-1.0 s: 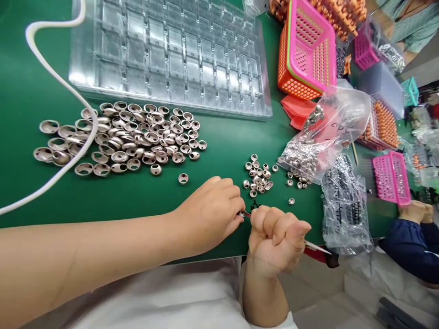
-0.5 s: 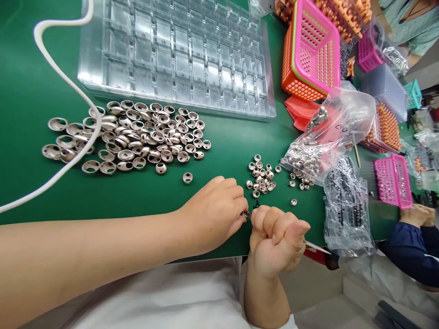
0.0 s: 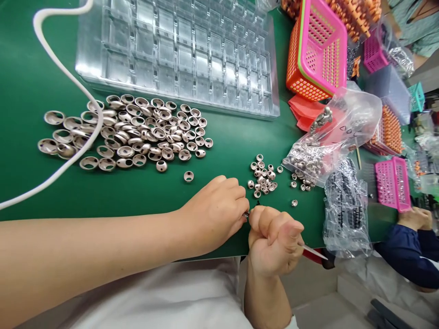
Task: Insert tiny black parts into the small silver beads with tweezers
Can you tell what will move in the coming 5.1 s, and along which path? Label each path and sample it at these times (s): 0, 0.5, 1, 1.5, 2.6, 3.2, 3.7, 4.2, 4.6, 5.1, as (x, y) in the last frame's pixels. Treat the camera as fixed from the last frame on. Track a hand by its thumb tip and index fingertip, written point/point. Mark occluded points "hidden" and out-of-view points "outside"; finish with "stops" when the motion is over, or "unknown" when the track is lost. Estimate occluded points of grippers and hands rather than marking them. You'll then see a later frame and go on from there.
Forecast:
metal tweezers: (288, 238) (285, 241) (295, 236) (293, 237) (326, 252) (303, 219) (304, 226) (301, 231) (302, 231) (315, 247)
small silver bead: (246, 216) (246, 217) (246, 216) (245, 214) (238, 208) (255, 194) hidden hidden hidden hidden
left hand: (246, 213)/(240, 216) (244, 210)/(237, 219) (245, 214)/(241, 217) (245, 214)/(241, 216) (236, 209)/(234, 208) (252, 201)/(252, 194) (253, 197)/(252, 195) (256, 198)/(258, 196) (259, 200)/(255, 201) (246, 217)/(244, 216)
right hand: (299, 221)/(273, 245) (286, 221)/(267, 247) (314, 224)/(284, 245) (310, 225)/(281, 246) (339, 241)/(309, 252) (302, 219)/(312, 199) (297, 224)/(300, 212) (304, 228)/(305, 211) (303, 230)/(309, 212) (311, 231)/(313, 211)

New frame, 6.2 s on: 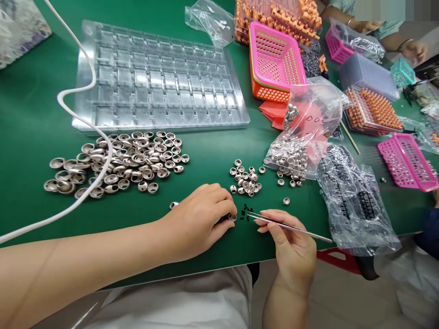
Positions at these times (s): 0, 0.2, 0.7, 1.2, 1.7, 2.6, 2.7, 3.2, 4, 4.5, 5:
metal tweezers: (288, 228) (287, 224) (285, 222) (283, 220) (281, 221) (279, 220) (279, 221) (278, 221) (277, 226) stops
small silver bead: (233, 218) (233, 215) (233, 215) (233, 215) (232, 215) (231, 231) (230, 232) (229, 234) (228, 228) stops
left hand: (232, 218)/(233, 218) (231, 216)/(233, 217) (231, 215)/(233, 219) (232, 214)/(233, 217) (232, 215)/(233, 218) (232, 227)/(229, 236) (232, 226)/(229, 235) (229, 228)/(225, 237) (227, 226)/(226, 233) (228, 228)/(227, 236) (230, 228)/(228, 234)
right hand: (269, 222)/(269, 217) (268, 219)/(267, 215) (266, 217)/(266, 214) (264, 217)/(264, 214) (262, 218)/(263, 213) (262, 219)/(260, 214) (261, 219)/(259, 214) (261, 218)/(258, 215) (258, 223)/(255, 219) (259, 221)/(259, 215) (261, 220)/(260, 216)

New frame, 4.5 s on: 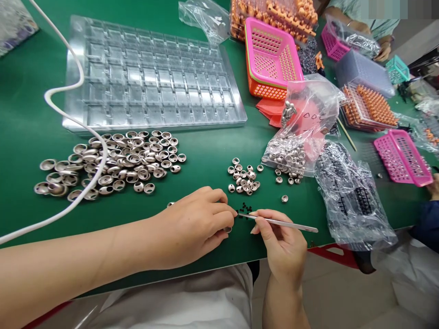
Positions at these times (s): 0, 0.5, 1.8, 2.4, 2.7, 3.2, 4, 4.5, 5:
left hand: (227, 227)/(226, 235) (228, 227)/(227, 233) (229, 227)/(228, 233) (229, 229)/(226, 235) (229, 232)/(226, 238) (230, 237)/(227, 243) (231, 232)/(229, 236) (229, 224)/(229, 227) (230, 222)/(229, 225)

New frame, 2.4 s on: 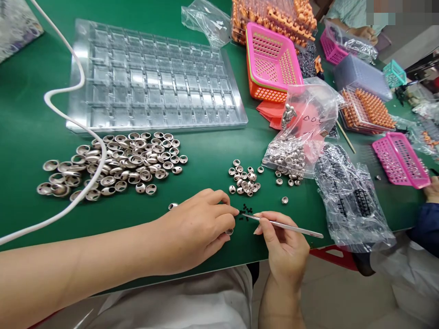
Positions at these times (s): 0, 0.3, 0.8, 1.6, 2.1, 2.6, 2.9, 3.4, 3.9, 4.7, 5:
metal tweezers: (282, 226) (281, 226) (281, 224) (282, 226) (281, 227) (281, 227) (281, 227) (283, 227) (276, 237) (274, 241) (274, 242)
small silver bead: (229, 232) (230, 234) (230, 239) (230, 232) (229, 224) (228, 223) (229, 223) (230, 221) stops
tiny black part: hidden hidden hidden hidden hidden hidden hidden (243, 213) (233, 220) stops
left hand: (229, 230)/(226, 236) (230, 233)/(227, 239) (231, 238)/(228, 244) (232, 233)/(230, 237) (230, 225)/(229, 228) (230, 223)/(229, 227) (229, 224)/(229, 226) (230, 223)/(230, 225) stops
right hand: (263, 220)/(262, 216) (262, 220)/(260, 216) (262, 220)/(260, 215) (262, 222)/(261, 216) (260, 221)/(261, 215) (261, 222)/(261, 216) (261, 222)/(261, 215) (264, 223)/(264, 217) (254, 233)/(254, 227) (252, 234)/(251, 228) (250, 234)/(250, 227)

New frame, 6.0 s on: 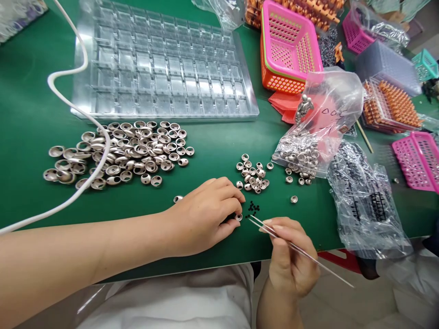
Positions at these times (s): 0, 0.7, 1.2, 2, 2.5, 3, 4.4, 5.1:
metal tweezers: (299, 249) (334, 250) (315, 249) (281, 226) (277, 223) stops
right hand: (274, 239)/(273, 231) (319, 250)/(317, 214) (308, 232)/(274, 229) (305, 210)/(264, 234) (297, 206)/(258, 229) (295, 208)/(259, 233) (291, 204)/(265, 234) (281, 204)/(259, 233)

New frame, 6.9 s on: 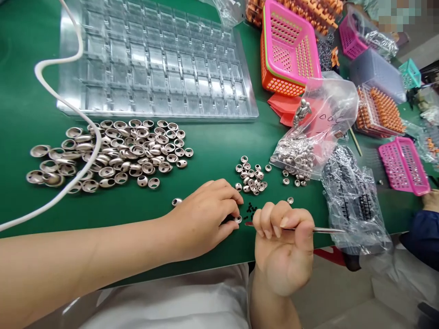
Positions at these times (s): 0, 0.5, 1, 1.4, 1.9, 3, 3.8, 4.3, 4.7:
metal tweezers: (295, 228) (282, 232) (278, 229) (278, 229) (278, 234) (281, 230) (278, 231) (278, 232) (273, 237)
right hand: (307, 222)/(283, 234) (306, 221)/(272, 244) (298, 216)/(267, 239) (297, 216)/(266, 240) (287, 216)/(264, 239) (297, 214)/(269, 238) (293, 214)/(267, 239) (283, 213)/(263, 240) (269, 217)/(254, 243)

